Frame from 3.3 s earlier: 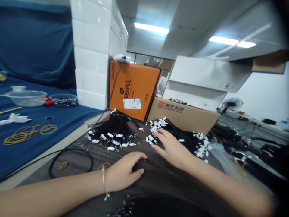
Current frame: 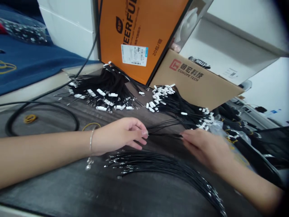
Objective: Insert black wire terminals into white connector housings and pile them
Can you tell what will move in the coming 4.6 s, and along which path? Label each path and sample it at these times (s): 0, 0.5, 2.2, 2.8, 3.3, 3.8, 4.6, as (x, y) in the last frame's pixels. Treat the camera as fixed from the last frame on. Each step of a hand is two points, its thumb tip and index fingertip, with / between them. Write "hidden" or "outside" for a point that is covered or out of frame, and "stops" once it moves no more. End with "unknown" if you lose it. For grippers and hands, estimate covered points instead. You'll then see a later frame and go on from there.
black wire harness with white connectors: (174, 128) (171, 124) (171, 133) (168, 149) (169, 147) (170, 148) (172, 148)
left hand: (149, 131)/(146, 132) (147, 128)/(144, 131) (144, 130)/(146, 129) (144, 146)/(148, 139) (145, 146)/(147, 138) (146, 145)/(148, 140) (145, 146)/(149, 142)
right hand: (186, 140)/(182, 139) (184, 136)/(179, 128) (165, 139)/(165, 143) (153, 147)/(156, 151) (154, 145)/(153, 151) (152, 147)/(151, 152) (152, 147)/(150, 152)

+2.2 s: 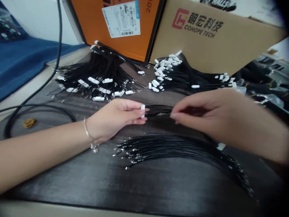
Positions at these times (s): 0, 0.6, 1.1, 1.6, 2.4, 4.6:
black wire harness with white connectors: (181, 112) (179, 130) (180, 128) (180, 128) (183, 128) (174, 117)
left hand: (147, 114)/(150, 113) (150, 131)/(154, 123) (151, 131)/(153, 122) (152, 130)/(154, 124) (151, 132)/(155, 126) (147, 113)/(149, 113)
right hand: (174, 120)/(174, 124) (160, 131)/(165, 134) (162, 129)/(161, 135) (160, 131)/(160, 136) (160, 130)/(158, 136) unknown

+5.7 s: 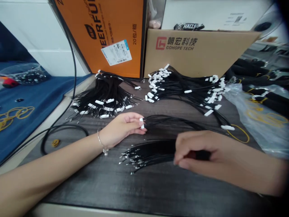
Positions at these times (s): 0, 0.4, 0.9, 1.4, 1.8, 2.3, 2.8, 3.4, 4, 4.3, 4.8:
black wire harness with white connectors: (181, 122) (179, 124) (176, 125) (183, 128) (183, 128) (179, 127) (177, 129) (180, 129) (182, 123) (179, 124) (176, 127)
single black wire with metal terminals: hidden hidden (184, 149) (220, 113) (191, 128) (185, 129) (184, 130) (183, 131) hidden hidden hidden
left hand: (145, 124)/(145, 120) (144, 126)/(145, 122) (144, 125)/(146, 122) (145, 127)/(145, 123) (149, 132)/(149, 128) (149, 132)/(150, 129) (148, 132)/(150, 129) (149, 134)/(150, 131) (148, 125)/(149, 121) (142, 120)/(144, 119) (142, 122)/(145, 120)

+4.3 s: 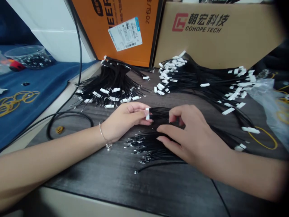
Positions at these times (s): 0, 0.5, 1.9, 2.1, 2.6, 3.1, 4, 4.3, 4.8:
black wire harness with white connectors: (196, 121) (193, 123) (204, 127) (203, 128) (200, 127) (199, 127) (197, 130) stops
single black wire with metal terminals: hidden (192, 153) (211, 128) (206, 128) (203, 128) (202, 128) stops
left hand: (151, 112)/(153, 111) (151, 114)/(154, 113) (159, 122)/(159, 119) (160, 123)/(159, 119) (159, 122)/(159, 118) (159, 123)/(159, 119) (159, 125)/(161, 122) stops
right hand: (165, 135)/(162, 132) (160, 154)/(160, 159) (170, 125)/(172, 131) (170, 124)/(171, 131) (170, 125)/(172, 130) (169, 125)/(171, 131) (172, 123)/(173, 130) (169, 122)/(170, 129) (170, 125)/(173, 132)

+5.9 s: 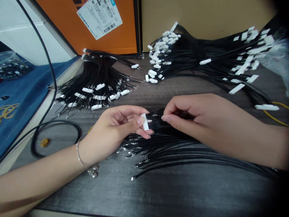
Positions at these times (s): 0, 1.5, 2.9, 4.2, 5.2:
single black wire with metal terminals: (203, 119) (204, 122) (204, 128) hidden (201, 124)
left hand: (148, 120)/(151, 116) (151, 122)/(155, 122) (152, 124)/(155, 126) (151, 120)/(153, 118) (150, 122)/(153, 121)
right hand: (163, 117)/(167, 124) (167, 121)/(171, 128) (159, 124)/(163, 131) (164, 138)/(163, 138) (167, 125)/(168, 131)

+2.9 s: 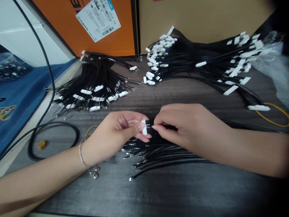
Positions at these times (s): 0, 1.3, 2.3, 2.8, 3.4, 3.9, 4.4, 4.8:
black wire harness with white connectors: (196, 125) (193, 121) (192, 122) (196, 122) hidden (166, 110) (165, 108) (175, 111)
single black wire with metal terminals: hidden hidden hidden hidden hidden hidden (197, 166) (216, 122)
left hand: (149, 125)/(153, 126) (148, 121)/(150, 119) (148, 123)/(150, 121) (149, 123)/(152, 121) unknown
right hand: (156, 125)/(160, 131) (161, 139)/(160, 138) (164, 126)/(166, 131) (159, 123)/(162, 127) (201, 116)/(216, 147) (160, 123)/(156, 115) (154, 168)/(158, 175) (161, 128)/(160, 126)

